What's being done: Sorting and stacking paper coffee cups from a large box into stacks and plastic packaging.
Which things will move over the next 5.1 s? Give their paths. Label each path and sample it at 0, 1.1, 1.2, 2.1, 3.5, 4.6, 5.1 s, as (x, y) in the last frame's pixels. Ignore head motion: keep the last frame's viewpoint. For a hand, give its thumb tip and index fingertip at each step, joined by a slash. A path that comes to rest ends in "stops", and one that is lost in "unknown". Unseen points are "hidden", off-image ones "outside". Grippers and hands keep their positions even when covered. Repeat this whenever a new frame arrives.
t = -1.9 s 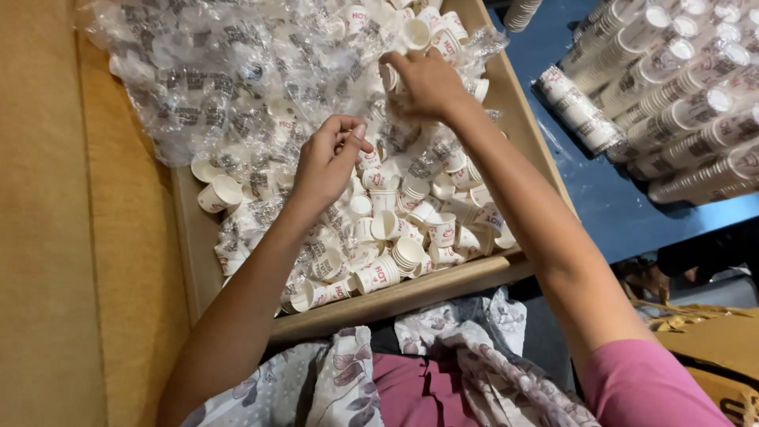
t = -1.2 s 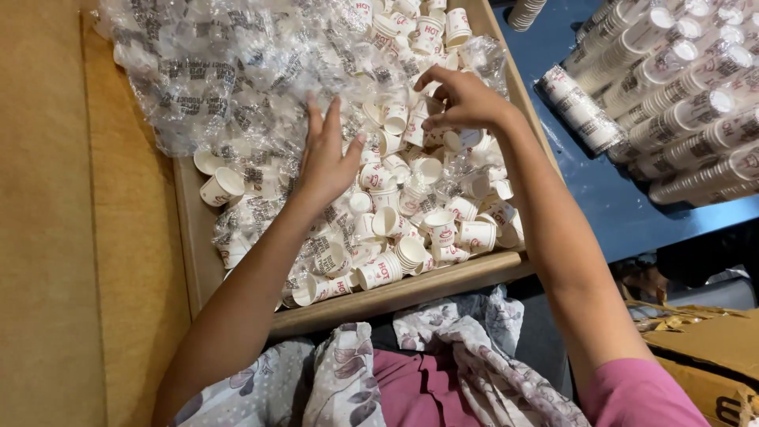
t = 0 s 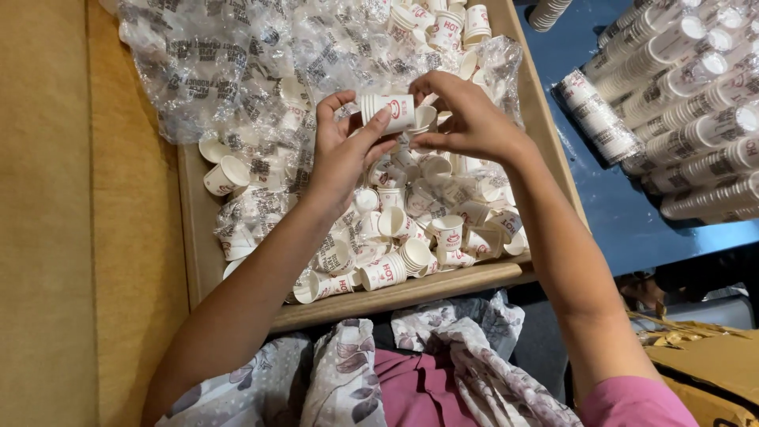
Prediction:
tall stack of paper cups: (387, 111) (361, 109) (361, 110) (387, 124) (363, 104) (361, 101) (371, 113)
left hand: (379, 111)/(362, 100) (370, 137)/(355, 96) (369, 139)/(357, 96) (411, 142)/(391, 130) (366, 97)/(370, 89) (370, 99)/(368, 86) (374, 103)/(378, 97)
right hand: (411, 145)/(410, 98) (384, 166)/(377, 127) (388, 167)/(381, 126) (411, 107)/(395, 117) (379, 187)/(375, 151) (386, 132)/(391, 99) (402, 124)/(413, 116)

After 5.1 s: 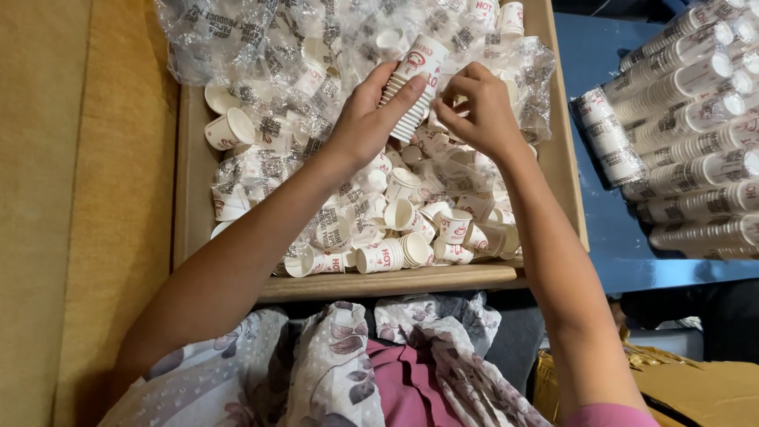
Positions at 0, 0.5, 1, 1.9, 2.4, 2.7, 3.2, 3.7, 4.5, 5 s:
tall stack of paper cups: (410, 89) (405, 83) (421, 104) (418, 112) (420, 125) (419, 121) (423, 121) (422, 127) (417, 115) (425, 141)
white paper cup with red print: hidden hidden hidden hidden (460, 78) (440, 90) (444, 89) (443, 95) hidden hidden
white paper cup with red print: hidden hidden hidden hidden hidden hidden hidden (464, 51) (439, 77) (451, 111)
white paper cup with red print: hidden hidden hidden hidden hidden hidden hidden (499, 56) (471, 91) (481, 83)
left hand: (419, 78)/(419, 74) (412, 75)/(415, 72) (426, 89)/(426, 87) (435, 105)/(430, 98) (443, 117)/(430, 121) (435, 106)/(432, 99) (433, 106)/(433, 105) (432, 109)/(431, 104) (425, 99)/(418, 105) (448, 126)/(437, 112)
right hand: (433, 109)/(446, 103) (415, 143)/(414, 119) (425, 115)/(432, 108) (412, 148)/(411, 120) (477, 96)/(486, 88) (484, 79)/(490, 62) (449, 175)/(446, 137) (466, 81)/(488, 40) (447, 102)/(455, 66) (512, 65)/(482, 29)

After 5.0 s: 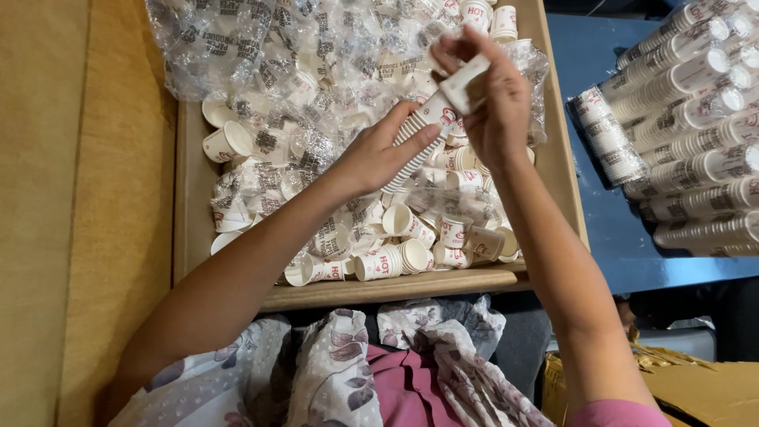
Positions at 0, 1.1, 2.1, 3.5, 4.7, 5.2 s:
tall stack of paper cups: (416, 142) (410, 120) (423, 124) (421, 109) stops
white paper cup with red print: (466, 83) (425, 84) (448, 79) hidden hidden hidden
left hand: (438, 127)/(427, 114) (410, 108)/(400, 76) (426, 126)/(417, 83) (418, 120)/(407, 77) stops
right hand: (495, 64)/(465, 31) (423, 162)/(421, 151) (455, 137)/(462, 94) (490, 57)/(490, 27) (433, 128)/(436, 110) (453, 115)/(458, 103)

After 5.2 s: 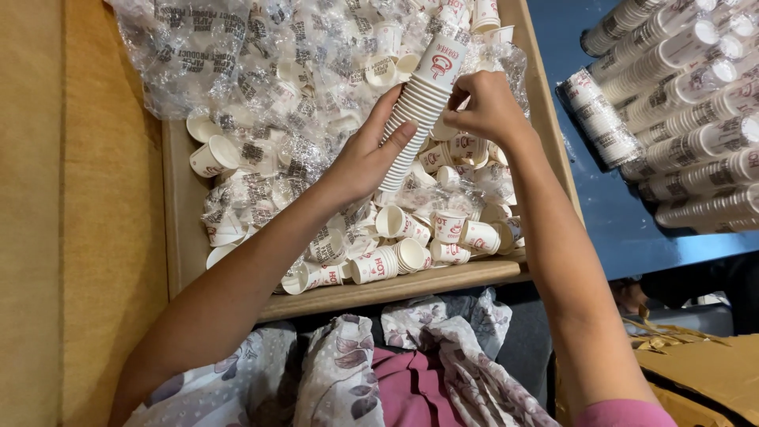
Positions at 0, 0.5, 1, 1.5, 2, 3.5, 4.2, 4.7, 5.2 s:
tall stack of paper cups: (419, 113) (420, 116) (419, 119) (424, 140) (421, 102) (674, 229) (674, 229) (674, 229) (641, 208)
clear printed plastic sleeve: hidden hidden hidden hidden hidden (582, 174) (720, 301) outside (658, 198)
white paper cup with red print: hidden hidden hidden (489, 52) (446, 48) hidden hidden hidden hidden
left hand: (410, 122)/(400, 85) (414, 124)/(404, 85) (414, 127)/(410, 91) (426, 145)/(424, 107) (418, 124)/(409, 100) (486, 168)/(495, 119) (665, 224)/(666, 223) (713, 181)/(691, 184) (602, 202)/(598, 200)
right hand: (450, 117)/(454, 104) (457, 83)/(465, 86) (422, 151)/(414, 120) (501, 60)/(514, 57) (452, 139)/(470, 27) (610, 259)/(667, 246) (719, 282)/(696, 263) outside (627, 226)/(633, 222)

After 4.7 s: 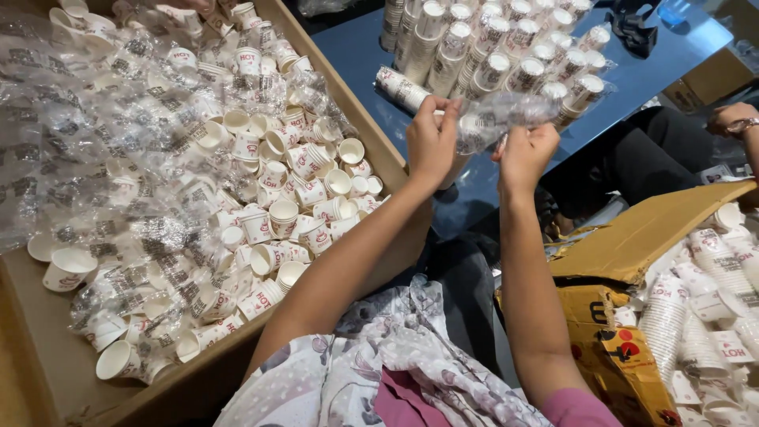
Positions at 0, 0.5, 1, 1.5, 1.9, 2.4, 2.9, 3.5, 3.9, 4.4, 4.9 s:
tall stack of paper cups: (460, 148) (455, 142) (507, 214) (506, 249) (496, 303) (491, 289) (465, 298) (448, 326) (454, 313) (448, 324) (472, 323)
clear printed plastic sleeve: (504, 115) (461, 127) (507, 214) (507, 248) (497, 303) (498, 289) (467, 299) (451, 319) (455, 307) (449, 324) (473, 323)
left hand: (458, 101)/(452, 110) (428, 152)/(426, 151) (465, 196)/(462, 193) (487, 208)/(469, 204) (502, 217)/(496, 215) (484, 176)/(479, 174) (471, 223)/(468, 227) (491, 267)/(470, 284) (437, 215)/(457, 227) (461, 231)/(458, 227) (470, 236)/(467, 258)
right hand: (519, 114)/(512, 116) (452, 161)/(456, 155) (473, 219)/(483, 215) (491, 215)/(485, 213) (507, 224)/(492, 223) (550, 201)/(527, 217) (522, 209)/(496, 221) (518, 181)/(506, 203) (478, 229)/(470, 239) (481, 238)/(487, 225) (503, 224)/(492, 212)

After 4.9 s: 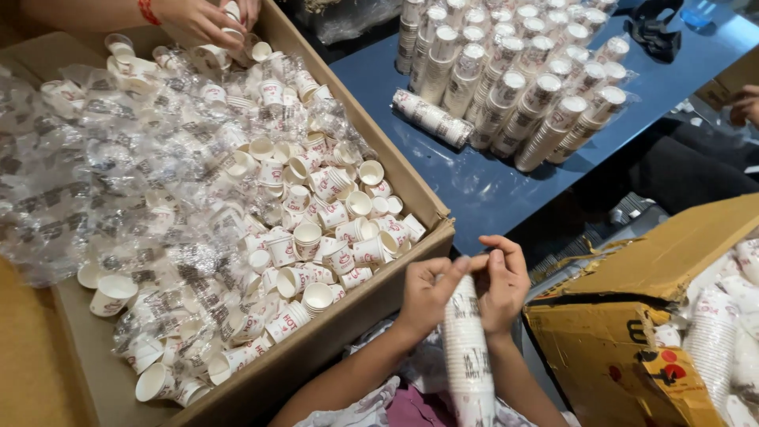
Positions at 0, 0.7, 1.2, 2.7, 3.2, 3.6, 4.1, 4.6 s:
tall stack of paper cups: (467, 350) (564, 245) (556, 135) (470, 197) stops
clear printed plastic sleeve: (467, 350) (564, 245) (556, 135) (470, 197) stops
short stack of paper cups: hidden hidden hidden hidden (272, 237) (235, 213) (214, 209) (221, 211)
left hand: (465, 265)/(463, 286) (404, 232)/(422, 218) (300, 231)/(325, 231) (263, 247)/(253, 254) (269, 237)/(248, 192) (229, 210)/(235, 198) (197, 202)/(205, 198) (206, 206)/(205, 202)
right hand: (497, 253)/(486, 241) (513, 203)/(566, 200) (519, 164)/(547, 165) (306, 231)/(299, 210) (255, 221)/(239, 195) (285, 222)/(268, 205) (284, 254)/(274, 231) (287, 256)/(269, 231)

